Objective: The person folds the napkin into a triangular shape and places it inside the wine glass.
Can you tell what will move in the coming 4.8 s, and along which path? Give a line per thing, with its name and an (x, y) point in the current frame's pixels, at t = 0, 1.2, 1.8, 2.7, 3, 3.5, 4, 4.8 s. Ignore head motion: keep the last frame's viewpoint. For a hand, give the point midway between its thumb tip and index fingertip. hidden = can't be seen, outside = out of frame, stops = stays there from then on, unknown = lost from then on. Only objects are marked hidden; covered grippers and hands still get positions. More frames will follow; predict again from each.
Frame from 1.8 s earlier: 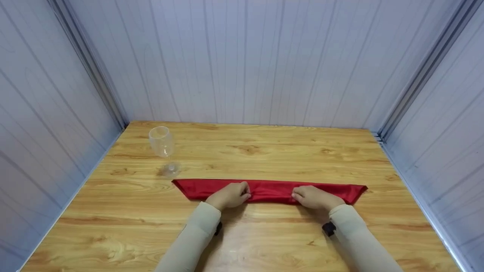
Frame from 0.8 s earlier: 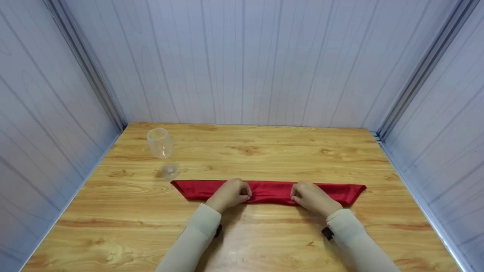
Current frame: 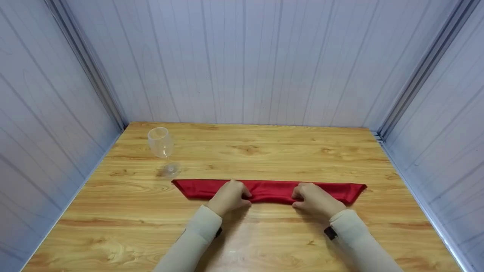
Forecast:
right hand: (290, 203) (293, 202) (290, 193) (291, 192) (292, 192) (291, 194) (291, 195) (292, 200)

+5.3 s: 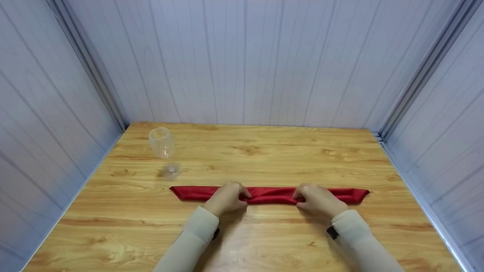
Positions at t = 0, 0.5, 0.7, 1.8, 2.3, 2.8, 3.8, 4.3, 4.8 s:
left hand: (246, 200) (247, 202) (246, 201) (247, 198) (245, 194) (244, 189) (244, 192) (246, 198) (246, 196)

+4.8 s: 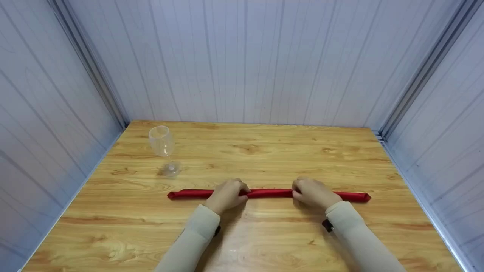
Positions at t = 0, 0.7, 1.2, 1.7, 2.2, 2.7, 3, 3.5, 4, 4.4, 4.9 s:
left hand: (246, 194) (245, 188) (246, 187) (246, 188) (246, 187) (246, 187) (246, 186) (256, 188) stops
right hand: (292, 192) (289, 187) (289, 188) (288, 187) (282, 186) (275, 190) stops

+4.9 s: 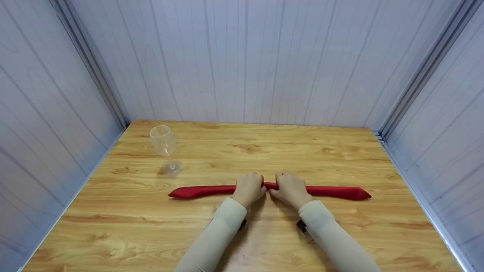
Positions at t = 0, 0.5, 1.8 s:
red satin napkin: (270, 186) (271, 181) (275, 159)
left hand: (259, 185) (263, 182) (269, 159)
right hand: (273, 187) (274, 182) (280, 162)

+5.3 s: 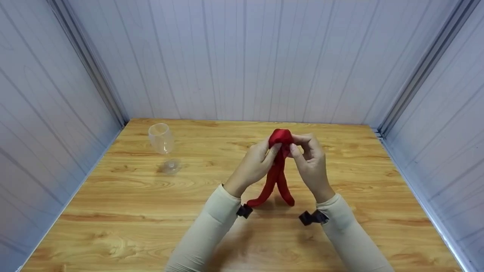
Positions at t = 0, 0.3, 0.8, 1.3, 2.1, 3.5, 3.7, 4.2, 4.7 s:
red satin napkin: (281, 155) (281, 157) (282, 160) (281, 157) (282, 159) (285, 161) (287, 160) (294, 158) (298, 158)
left hand: (281, 145) (282, 146) (284, 146) (280, 143) (283, 143) (281, 148) (275, 152) (249, 162) (216, 163)
right hand: (288, 141) (286, 141) (288, 143) (285, 144) (271, 160) (272, 166) (274, 165) (282, 165) (285, 163)

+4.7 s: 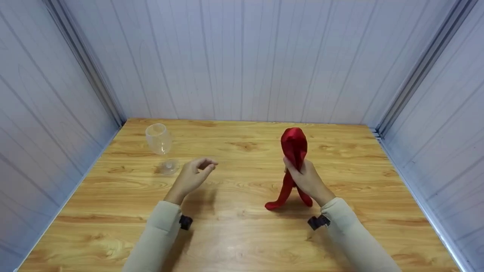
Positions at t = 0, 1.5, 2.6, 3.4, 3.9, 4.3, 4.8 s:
red satin napkin: (296, 158) (317, 160) (326, 160) (330, 161) (332, 161) (335, 161) (337, 161)
clear wine glass: (161, 147) (161, 147) (160, 148) (162, 150) (169, 151) (177, 152) (196, 153)
left hand: (214, 163) (164, 155) (164, 152) (165, 154) (170, 157) (178, 158) (196, 160)
right hand: (283, 163) (306, 164) (314, 164) (317, 164) (320, 163) (322, 162) (324, 163)

